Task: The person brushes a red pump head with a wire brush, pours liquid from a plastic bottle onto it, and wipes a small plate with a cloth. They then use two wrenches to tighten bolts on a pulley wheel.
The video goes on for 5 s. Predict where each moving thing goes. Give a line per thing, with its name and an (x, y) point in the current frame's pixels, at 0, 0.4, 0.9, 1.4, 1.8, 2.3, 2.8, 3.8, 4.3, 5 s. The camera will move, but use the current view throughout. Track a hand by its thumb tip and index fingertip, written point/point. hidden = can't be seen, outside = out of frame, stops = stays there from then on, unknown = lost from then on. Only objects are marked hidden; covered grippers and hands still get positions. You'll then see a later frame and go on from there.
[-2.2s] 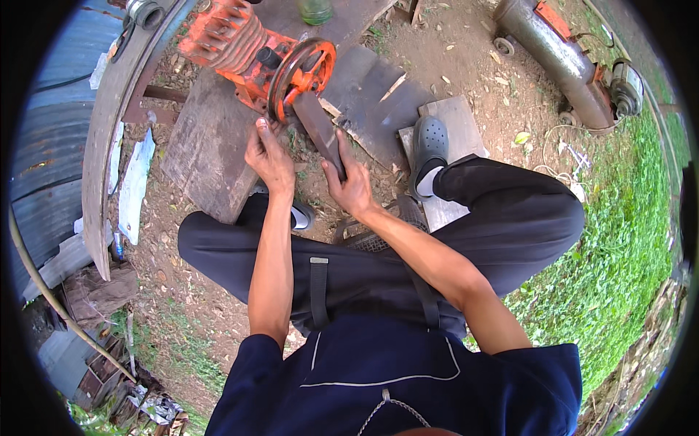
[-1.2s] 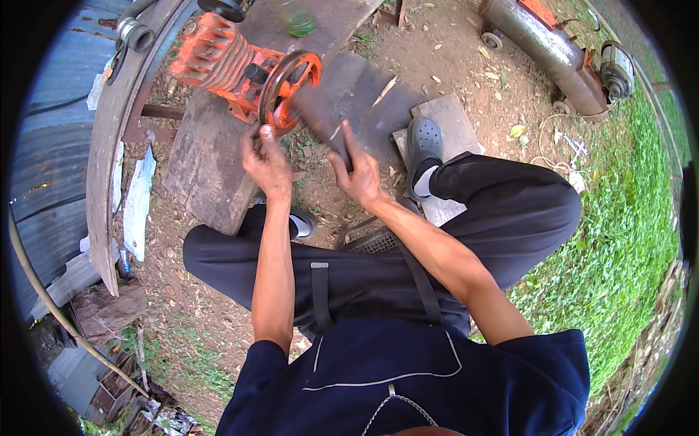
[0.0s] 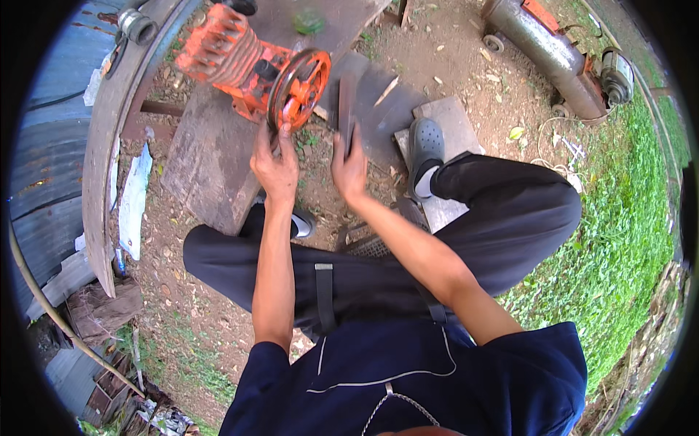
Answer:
wooden wire brush: (346, 112) (338, 132) (334, 134) (363, 117) (366, 110) (333, 135) (334, 133) (352, 122) (347, 118) (346, 131)
left hand: (283, 129)/(268, 115) (281, 130)/(276, 122) (280, 132)/(272, 123) (291, 130)/(284, 122) (288, 87)/(272, 96) (279, 121)/(269, 112) (280, 122)/(270, 114) (298, 132)/(287, 130) (285, 135)/(274, 131) (293, 124)/(282, 117)
right hand: (336, 137)/(355, 122) (334, 164)/(352, 142) (335, 167)/(351, 140) (360, 143)/(378, 125) (362, 138)/(383, 119) (336, 163)/(351, 139) (332, 167)/(350, 143) (348, 151)/(367, 132) (343, 147)/(362, 127) (344, 159)/(363, 141)

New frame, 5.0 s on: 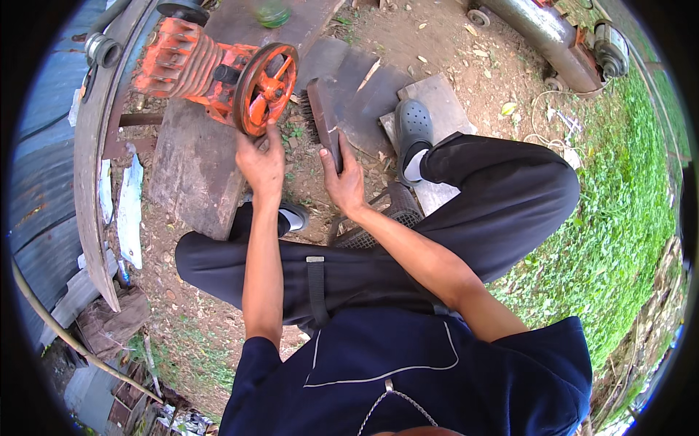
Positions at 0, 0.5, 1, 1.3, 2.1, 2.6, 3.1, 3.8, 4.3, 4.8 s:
wooden wire brush: (324, 122) (336, 115) (301, 141) (308, 131) (300, 137) (318, 127) (346, 109) (302, 138) (311, 126) (317, 120)
left hand: (268, 122)/(256, 116) (279, 106)/(242, 109) (253, 138)/(244, 129) (254, 137)/(243, 130) (243, 147)/(249, 131) (264, 131)/(262, 125) (249, 104)/(240, 102) (249, 123)/(244, 124) (250, 126)/(240, 118) (254, 125)/(240, 121)
right hand: (324, 151)/(343, 130) (331, 145)/(353, 125) (313, 169)/(325, 139) (316, 164)/(330, 136) (309, 169)/(325, 135) (323, 149)/(340, 128) (342, 135)/(359, 123) (309, 173)/(325, 141) (316, 161)/(334, 128) (321, 148)/(340, 121)

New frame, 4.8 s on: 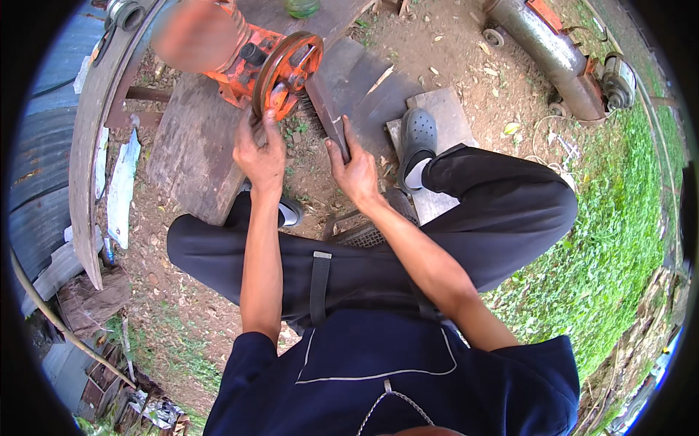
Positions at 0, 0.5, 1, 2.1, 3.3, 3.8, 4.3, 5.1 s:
wooden wire brush: (329, 117) (359, 113) (320, 131) (316, 138) (346, 102) (332, 121) (319, 136) (373, 19)
left hand: (268, 112)/(253, 106) (290, 95)/(256, 103) (275, 121)/(263, 108) (238, 113)/(218, 98) (280, 118)/(274, 115) (267, 112)/(254, 105) (264, 112)/(255, 108) (309, 138)/(302, 132)
right hand: (330, 144)/(351, 120) (354, 136)/(371, 125) (320, 167)/(340, 139) (317, 174)/(336, 144) (343, 131)/(363, 118) (325, 151)/(345, 134) (314, 168)/(332, 148) (387, 45)/(392, 48)

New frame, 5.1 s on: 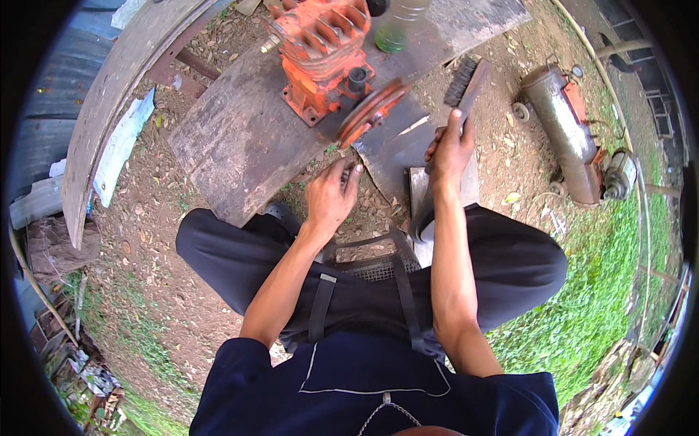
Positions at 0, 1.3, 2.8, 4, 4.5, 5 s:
wooden wire brush: (467, 94) (428, 38) stops
left hand: (356, 170)/(350, 162) (565, 174)/(536, 180) (664, 296)/(657, 294) (663, 304)/(658, 305) (662, 225)/(657, 225) (606, 184)/(601, 186)
right hand: (455, 111)/(452, 112) (581, 235)/(562, 233) (660, 311)/(653, 310) (663, 297)/(658, 297) (664, 215)/(659, 214) (594, 172)/(589, 168)

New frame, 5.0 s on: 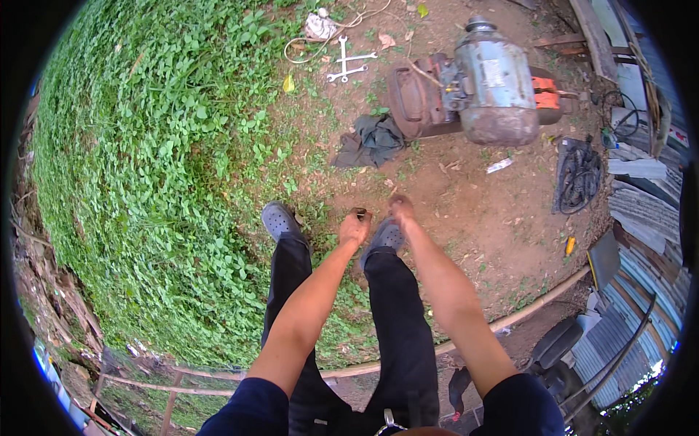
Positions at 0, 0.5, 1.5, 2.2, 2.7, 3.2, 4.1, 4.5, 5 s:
left hand: (371, 211)/(362, 210) (349, 214)/(350, 220) unknown
right hand: (388, 198)/(390, 199) (373, 155)/(379, 145) unknown

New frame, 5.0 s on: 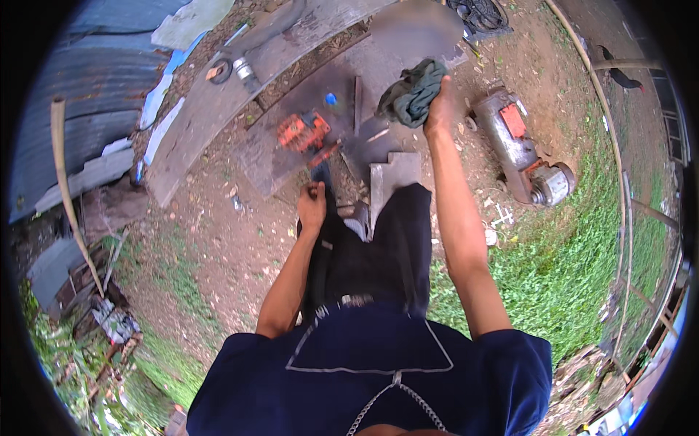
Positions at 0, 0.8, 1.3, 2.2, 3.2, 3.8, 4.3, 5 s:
dark green cloth: (413, 93) hidden hidden hidden hidden hidden (381, 63) (381, 63)
pair of silver wrenches: (503, 215) (503, 215) (503, 215) (503, 215) (505, 217) (487, 218) (420, 147) (252, 164)
long dark steel wrench: (499, 220) (499, 220) (499, 220) (499, 220) (496, 222) (479, 229) (443, 141) (272, 169)
left hand: (322, 183)/(316, 185) (318, 161)/(309, 156) (319, 153)/(311, 149) (481, 209)/(481, 202) (499, 210)/(502, 207) (476, 215)/(473, 213) (414, 147)/(409, 148) (258, 164)/(267, 166)
right hand: (449, 75)/(429, 71) (360, 153)/(365, 151) (381, 153)/(386, 149) (484, 217)/(485, 219) (487, 221)/(489, 227) (469, 235)/(470, 234) (453, 152)/(455, 151) (266, 154)/(273, 143)

